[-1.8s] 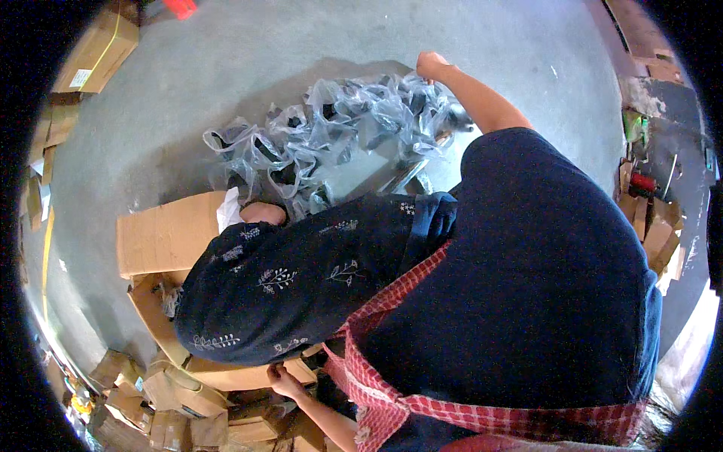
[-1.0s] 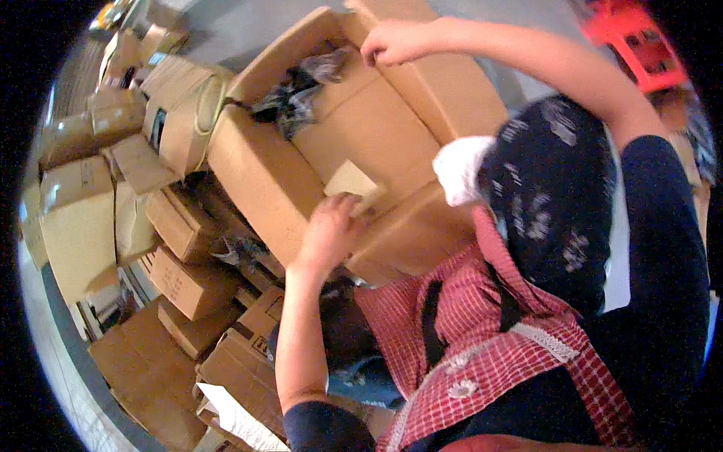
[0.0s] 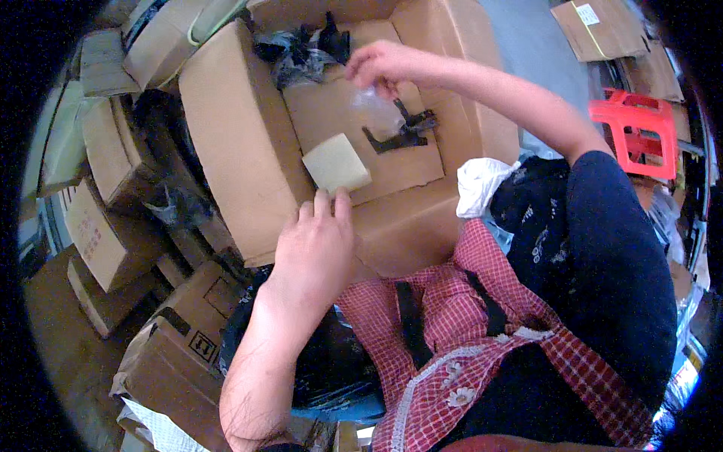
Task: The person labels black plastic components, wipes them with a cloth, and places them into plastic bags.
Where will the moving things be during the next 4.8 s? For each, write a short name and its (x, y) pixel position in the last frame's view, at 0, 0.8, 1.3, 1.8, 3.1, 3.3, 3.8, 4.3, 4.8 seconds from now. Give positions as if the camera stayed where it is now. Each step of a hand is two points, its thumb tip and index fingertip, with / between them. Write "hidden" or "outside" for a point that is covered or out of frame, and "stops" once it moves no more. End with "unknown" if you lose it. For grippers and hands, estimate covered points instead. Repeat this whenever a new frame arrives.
bunch of black plastic components: (413, 122) (395, 129) (386, 136) (330, 96) (378, 76) (375, 81) (343, 150) (304, 146) (238, 181)
black V-shaped plastic component: (382, 144) (382, 144) (382, 144) (382, 144) (382, 144) (382, 144) (382, 144) (378, 147) (370, 50)
clear plastic bag: (376, 107) (366, 95) stops
left hand: (342, 233)/(336, 190) (346, 228)/(330, 190) (368, 192)/(328, 142) (358, 145)/(346, 92) (371, 124)/(339, 24) (389, 139)/(375, 52) (319, 120)/(337, 107) (278, 137)/(293, 122) (230, 148)/(265, 101)
right hand: (359, 83)/(346, 79) (414, 136)/(401, 126) (402, 137)/(402, 137) (372, 161)/(350, 116) (368, 75)/(354, 11) (371, 80)/(346, 26) (337, 76)/(334, 50) (373, 141)/(366, 134) (398, 41)/(378, 49)

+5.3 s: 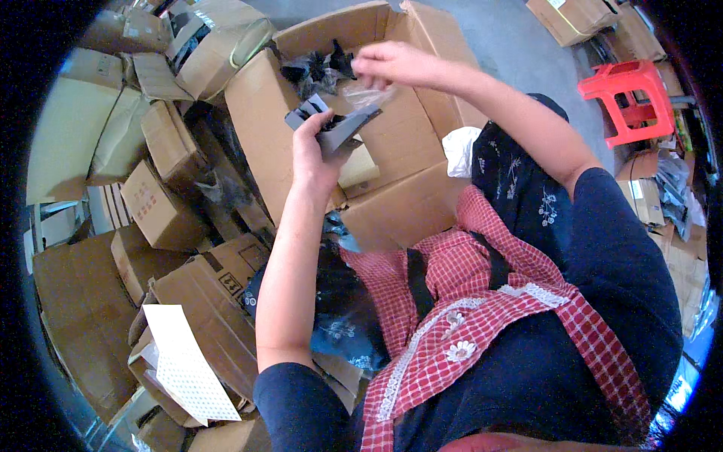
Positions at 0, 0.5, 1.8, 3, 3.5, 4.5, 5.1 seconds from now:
bunch of black plastic components: (333, 124) (366, 140) (371, 165) (392, 261) (347, 258) (396, 237) (424, 231)
yellow-backed sticker sheet: (358, 166) hidden (366, 151) (437, 188) (443, 252) (460, 239) (467, 236)
left hand: (325, 112)/(335, 111) (326, 103)/(357, 115) (392, 206)/(391, 203) (429, 287)/(420, 250) (390, 255)/(388, 237) (439, 259)/(430, 251) (459, 251)/(451, 235)
right hand: (351, 79)/(356, 82) (346, 130)/(339, 114) (360, 149)/(358, 138) (447, 164)/(428, 172) (473, 262)/(466, 214) (474, 235)/(449, 217) (476, 214)/(473, 195)

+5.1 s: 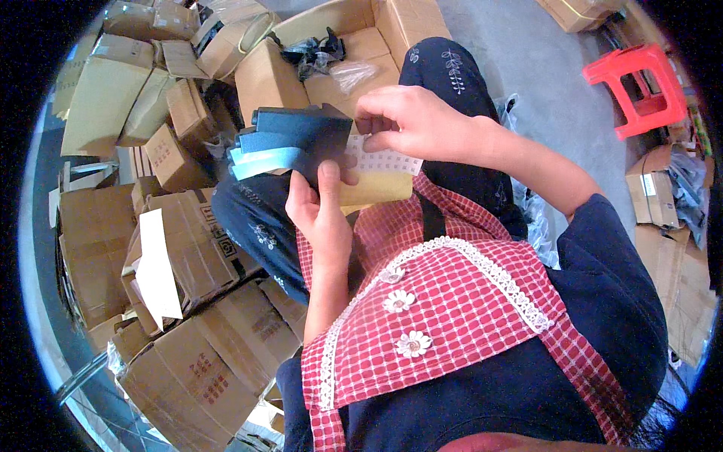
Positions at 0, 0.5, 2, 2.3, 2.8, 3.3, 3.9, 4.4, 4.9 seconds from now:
bunch of black plastic components: (294, 141) (287, 142) (289, 153) (292, 150) (278, 156) (293, 153) stops
yellow-backed sticker sheet: (380, 172) (376, 170) (367, 170) (367, 176) (358, 166) (371, 171) (368, 180) (369, 188) (371, 189)
left hand: (328, 161)/(331, 152) (331, 153)/(326, 146) (332, 156)/(324, 159) (341, 152)/(328, 156) (320, 159)/(315, 161) (330, 165)/(324, 165) (327, 158)/(321, 162) (337, 154)/(329, 153) (335, 155)/(328, 155)
right hand: (372, 142)/(367, 125) (352, 128)/(350, 123) (326, 126)/(328, 120) (315, 141)/(328, 121) (343, 114)/(355, 106) (373, 143)/(370, 128) (331, 160)/(331, 151) (315, 160)/(316, 156) (312, 160)/(329, 150)

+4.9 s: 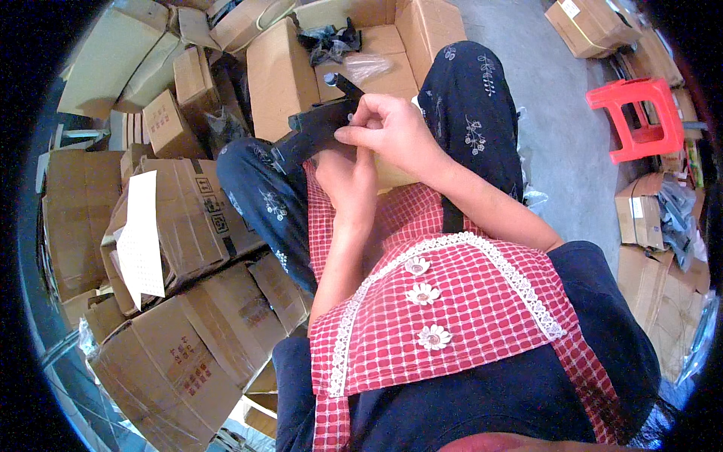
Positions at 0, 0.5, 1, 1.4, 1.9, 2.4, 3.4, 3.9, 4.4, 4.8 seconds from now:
bunch of black plastic components: (319, 124) (321, 125) (321, 127) (333, 125) (319, 123) (332, 125) (371, 119) (367, 118) (352, 107) (342, 35)
yellow-backed sticker sheet: (393, 174) (396, 171) (397, 163) (404, 162) (395, 159) (395, 180) (418, 177) (417, 175) (412, 156) (382, 105)
left hand: (362, 135)/(353, 134) (369, 133)/(353, 136) (363, 139)/(346, 131) (372, 141)/(362, 136) (363, 134)/(352, 136) (375, 142)/(362, 140) (394, 148)/(380, 143) (392, 148)/(377, 140) (379, 128)/(365, 121) (359, 56)/(355, 46)
right hand: (343, 134)/(360, 128) (354, 122)/(370, 97) (383, 132)/(376, 119) (391, 139)/(381, 117) (385, 126)/(382, 117) (356, 139)/(365, 109) (383, 131)/(384, 131) (379, 132)/(393, 124) (385, 105)/(376, 99) (364, 44)/(355, 38)

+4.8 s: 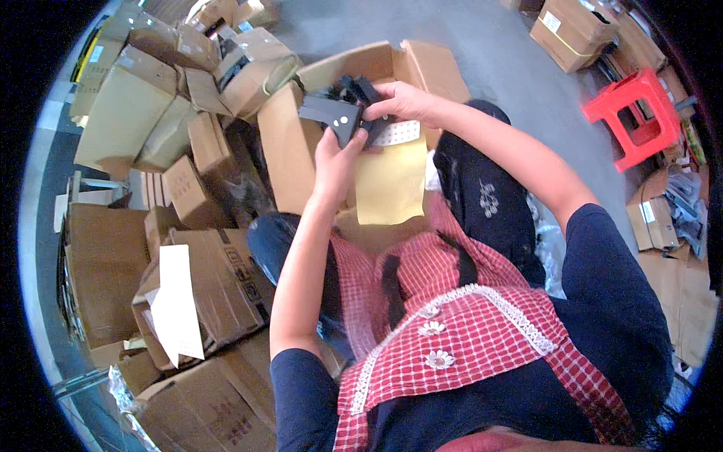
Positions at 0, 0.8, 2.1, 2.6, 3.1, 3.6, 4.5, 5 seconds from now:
bunch of black plastic components: (345, 111) (367, 80) (363, 129) (349, 110) (334, 109) (327, 113) (329, 102) (328, 107)
yellow-backed sticker sheet: (391, 175) (374, 128) stops
left hand: (364, 133)/(358, 121) (365, 130)/(358, 103) (336, 113)/(366, 111) (308, 111)/(343, 109) (300, 110)/(325, 95) (296, 111)/(314, 95) (306, 108)/(326, 94) (316, 114)/(324, 107)
right hand: (367, 118)/(357, 111) (362, 91)/(362, 71) (376, 114)/(353, 102) (372, 90)/(369, 89) (357, 89)/(356, 92) (355, 92)/(346, 93) (360, 84)/(346, 89) (355, 88)/(352, 95)

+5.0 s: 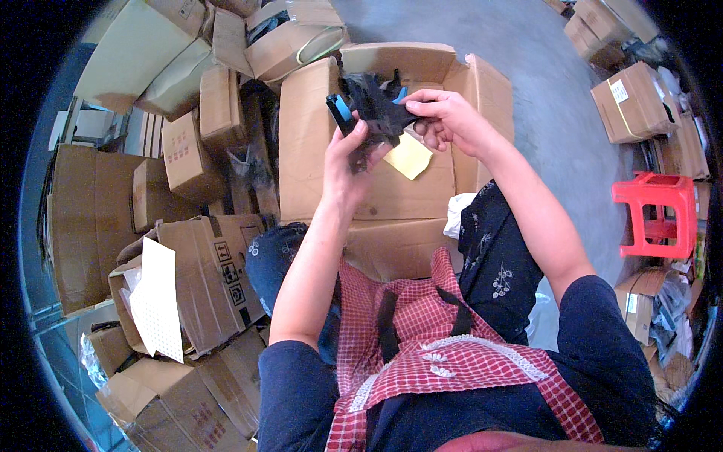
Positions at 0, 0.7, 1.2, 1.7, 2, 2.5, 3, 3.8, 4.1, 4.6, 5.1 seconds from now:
bunch of black plastic components: (373, 115) (367, 115) (372, 119) (377, 125) (382, 125) (382, 118) (397, 160) (405, 161) (350, 132) (320, 122) (320, 118)
black V-shaped plastic component: hidden hidden (432, 183) (432, 183) (432, 183) (432, 183) (432, 183) (432, 183) (432, 183) (426, 189) (352, 106)
left hand: (357, 122)/(367, 113) (338, 109)/(369, 109) (331, 116)/(362, 117) (346, 112)/(364, 115) (339, 113)/(368, 117) (371, 125)/(377, 117) (376, 126)/(396, 142) (403, 141)/(413, 150) (364, 135)/(358, 120) (333, 111)/(332, 102) (319, 106)/(329, 104)
right hand: (411, 104)/(404, 108) (413, 100)/(397, 97) (412, 100)/(403, 101) (412, 107)/(410, 110) (420, 105)/(421, 118) (415, 96)/(409, 107) (407, 136)/(403, 129) (397, 129)/(395, 115) (428, 148)/(431, 143) (431, 180)/(433, 179) (414, 109)/(410, 97)

